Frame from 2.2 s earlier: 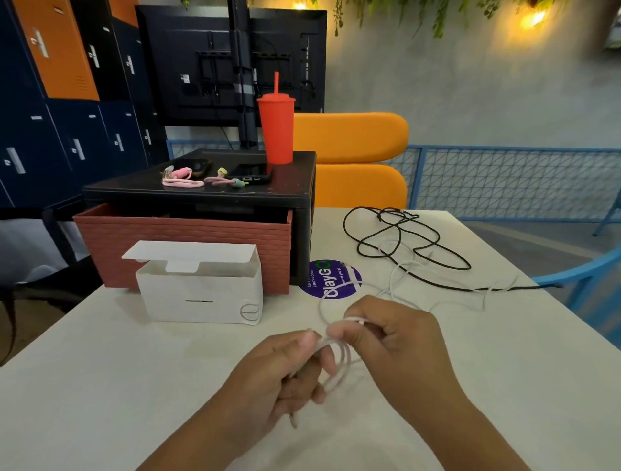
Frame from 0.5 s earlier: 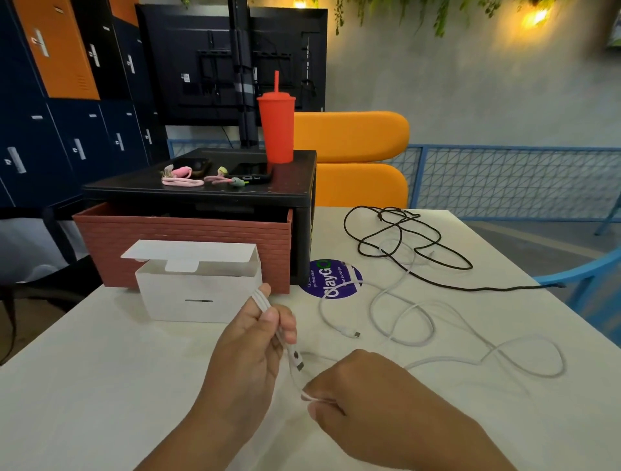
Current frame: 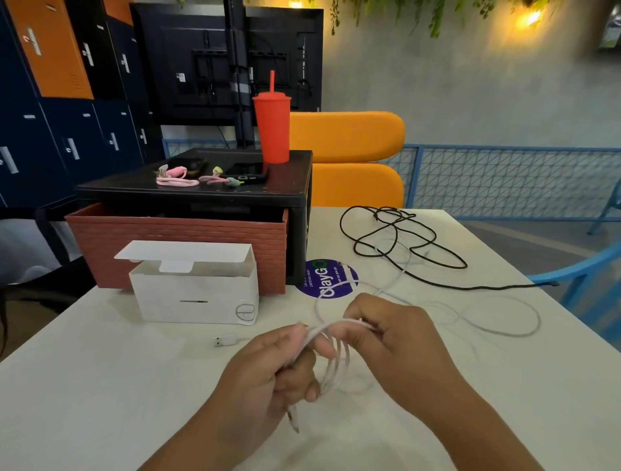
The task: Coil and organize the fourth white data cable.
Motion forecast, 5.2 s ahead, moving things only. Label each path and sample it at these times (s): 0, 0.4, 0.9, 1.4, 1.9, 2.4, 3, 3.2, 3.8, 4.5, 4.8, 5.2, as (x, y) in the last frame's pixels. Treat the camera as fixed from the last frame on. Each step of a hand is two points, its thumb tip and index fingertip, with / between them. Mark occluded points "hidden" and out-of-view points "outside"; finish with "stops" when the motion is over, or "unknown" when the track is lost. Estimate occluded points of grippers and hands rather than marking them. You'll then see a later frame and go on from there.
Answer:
white data cable: (325, 350) (307, 354) (305, 349) (273, 315) (246, 301) (247, 301) (286, 325) (287, 327) (277, 345) (321, 358) (307, 344) (310, 343)
left hand: (302, 322)/(329, 360) (303, 314)/(308, 348) (300, 317)/(297, 346) (243, 288)/(290, 275) (215, 284)/(263, 268) (205, 279)/(235, 264) (271, 297)/(294, 298) (256, 296)/(291, 300) (253, 294)/(275, 282) (309, 315)/(326, 360) (296, 308)/(290, 344) (293, 312)/(297, 345)
right hand: (326, 325)/(341, 326) (312, 321)/(316, 342) (308, 325)/(313, 336) (360, 300)/(379, 329) (384, 303)/(420, 326) (451, 299)/(465, 310) (339, 309)/(334, 263) (315, 326)/(297, 324) (288, 368)/(328, 392) (323, 308)/(338, 332) (311, 333)/(318, 347) (325, 323)/(305, 310)

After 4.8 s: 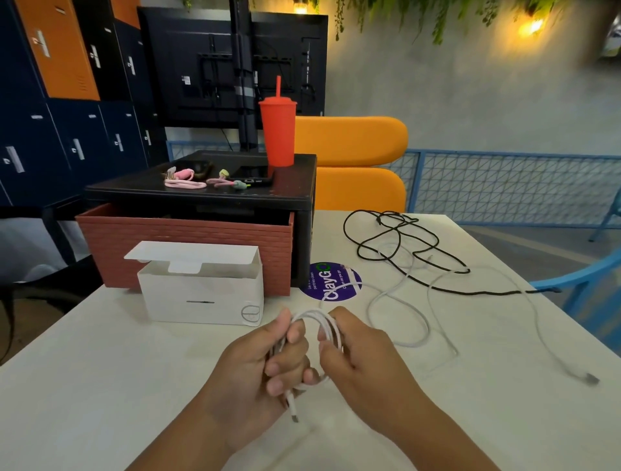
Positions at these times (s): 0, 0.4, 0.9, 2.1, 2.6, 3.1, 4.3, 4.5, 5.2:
white data cable: (314, 345) (317, 345) (300, 342) (316, 338) (319, 380) (325, 372) (291, 344) (320, 349) (311, 333)
left hand: (305, 309)/(299, 345) (302, 314)/(305, 346) (280, 309)/(278, 334) (328, 327)/(343, 335) (310, 307)/(331, 381) (312, 319)/(315, 369) (280, 294)/(322, 315) (297, 303)/(351, 355) (295, 302)/(302, 330)
right hand: (317, 335)/(325, 348) (332, 325)/(312, 312) (340, 312)/(358, 339) (297, 395)/(315, 398) (314, 342)/(310, 338) (331, 319)/(329, 346) (289, 403)/(314, 412) (299, 370)/(299, 351) (379, 283)/(372, 307)

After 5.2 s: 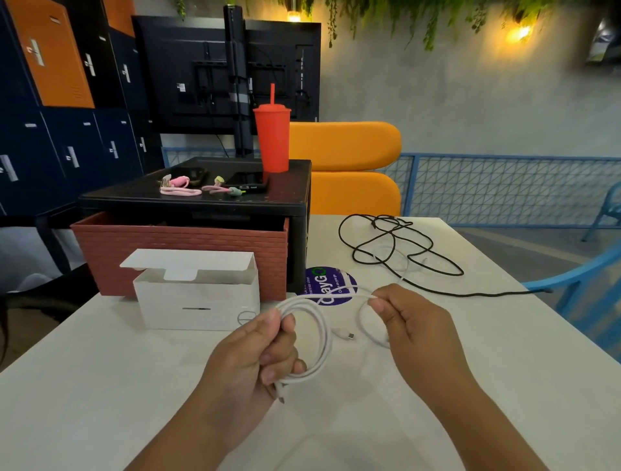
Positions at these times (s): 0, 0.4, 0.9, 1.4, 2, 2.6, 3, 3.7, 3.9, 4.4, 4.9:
white data cable: (306, 338) (287, 321) (314, 342) (324, 353) (313, 342) (286, 328) (291, 334) (304, 335) (299, 327) (257, 313) (260, 317)
left hand: (290, 307)/(297, 335) (257, 304)/(264, 319) (291, 317)/(292, 338) (298, 322)/(310, 348) (292, 318)/(296, 350) (256, 297)/(273, 324) (278, 309)/(267, 338) (284, 314)/(287, 349) (275, 305)/(286, 338) (222, 285)/(224, 317) (258, 292)/(277, 276)
right hand: (372, 287)/(367, 311) (418, 290)/(406, 288) (355, 308)/(357, 318) (343, 311)/(320, 305) (308, 365)/(302, 339) (458, 315)/(425, 307) (372, 309)/(363, 296) (293, 355)/(293, 344) (307, 347)/(309, 328) (303, 457)/outside (312, 445)/(301, 452)

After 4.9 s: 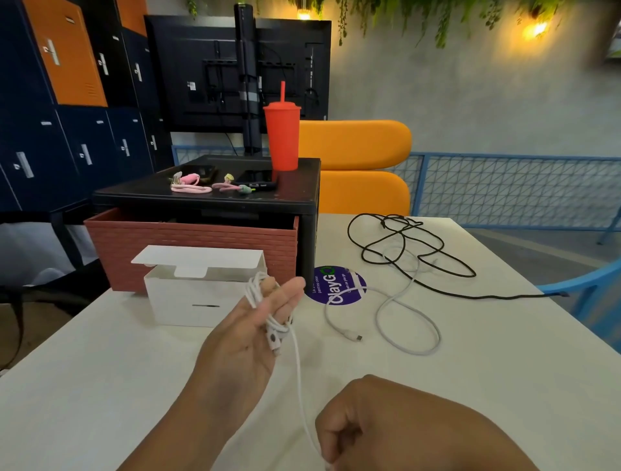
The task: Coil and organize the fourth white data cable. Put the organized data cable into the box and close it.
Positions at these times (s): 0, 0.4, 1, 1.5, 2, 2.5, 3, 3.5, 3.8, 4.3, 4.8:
white data cable: (270, 316) (328, 349) (332, 365) (325, 354) (310, 349) (323, 356) (338, 388) stops
white cardboard box: (204, 286) (204, 286) (204, 286) (204, 286) (204, 286) (204, 286) (204, 286) (204, 286) (203, 290) (228, 300) (285, 312)
left hand: (269, 291)/(287, 274) (323, 341)/(337, 377) (299, 317)/(331, 376) (300, 314)/(332, 361) (293, 304)/(306, 337) (307, 332)/(308, 345) (317, 350)/(315, 349) (209, 297)/(197, 284) (197, 302)/(177, 278) (234, 304)/(238, 302) (287, 322)/(284, 303)
right hand: (322, 447)/(310, 454) (367, 431)/(366, 444) (328, 337)/(328, 351) (306, 372)/(313, 350) (335, 336)/(322, 335) (340, 333)/(327, 340) (346, 357)/(341, 358) (351, 332)/(350, 347) (353, 335)/(347, 342) (349, 334)/(343, 323) (348, 324)/(335, 304)

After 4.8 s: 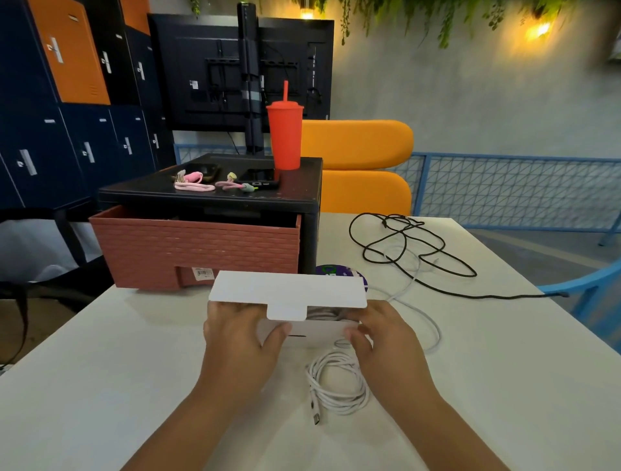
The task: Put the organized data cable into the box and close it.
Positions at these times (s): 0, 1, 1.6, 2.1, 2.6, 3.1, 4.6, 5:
white data cable: (338, 384) (338, 383) (331, 385) (334, 312) (319, 329) (309, 340) hidden hidden
white cardboard box: (288, 309) (299, 295) (303, 295) (319, 295) (354, 307) (363, 315) (282, 313) (244, 296)
left hand: (289, 319)/(286, 300) (262, 321)/(247, 267) (267, 323)/(246, 266) (281, 326)/(264, 270) (302, 340)/(309, 275) (314, 351)/(317, 283) (243, 319)/(232, 273) (204, 303)/(190, 268)
right hand: (349, 322)/(337, 302) (336, 410)/(325, 376) (352, 393)/(348, 399) (355, 325)/(340, 315) (344, 330)/(330, 314) (326, 359)/(309, 351) (348, 353)/(340, 296) (300, 372)/(297, 316)

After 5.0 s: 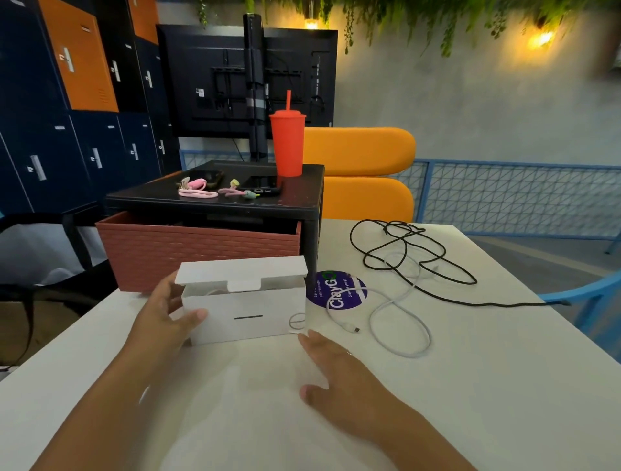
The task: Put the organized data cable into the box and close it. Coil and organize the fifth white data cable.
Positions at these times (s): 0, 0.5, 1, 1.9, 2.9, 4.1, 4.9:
white data cable: (390, 303) (390, 303) (390, 303) (376, 337) (351, 315) (332, 287) (330, 327)
left hand: (205, 308)/(192, 273) (237, 303)/(227, 289) (255, 316)/(253, 275) (352, 396)/(357, 370) (302, 334)/(312, 332) (289, 311)/(297, 330) (318, 342)/(329, 331)
right hand: (298, 377)/(296, 322) (325, 358)/(323, 319) (359, 353)/(358, 334) (360, 402)/(339, 396) (434, 288)/(421, 285) (370, 323)/(376, 275) (346, 324)/(336, 326)

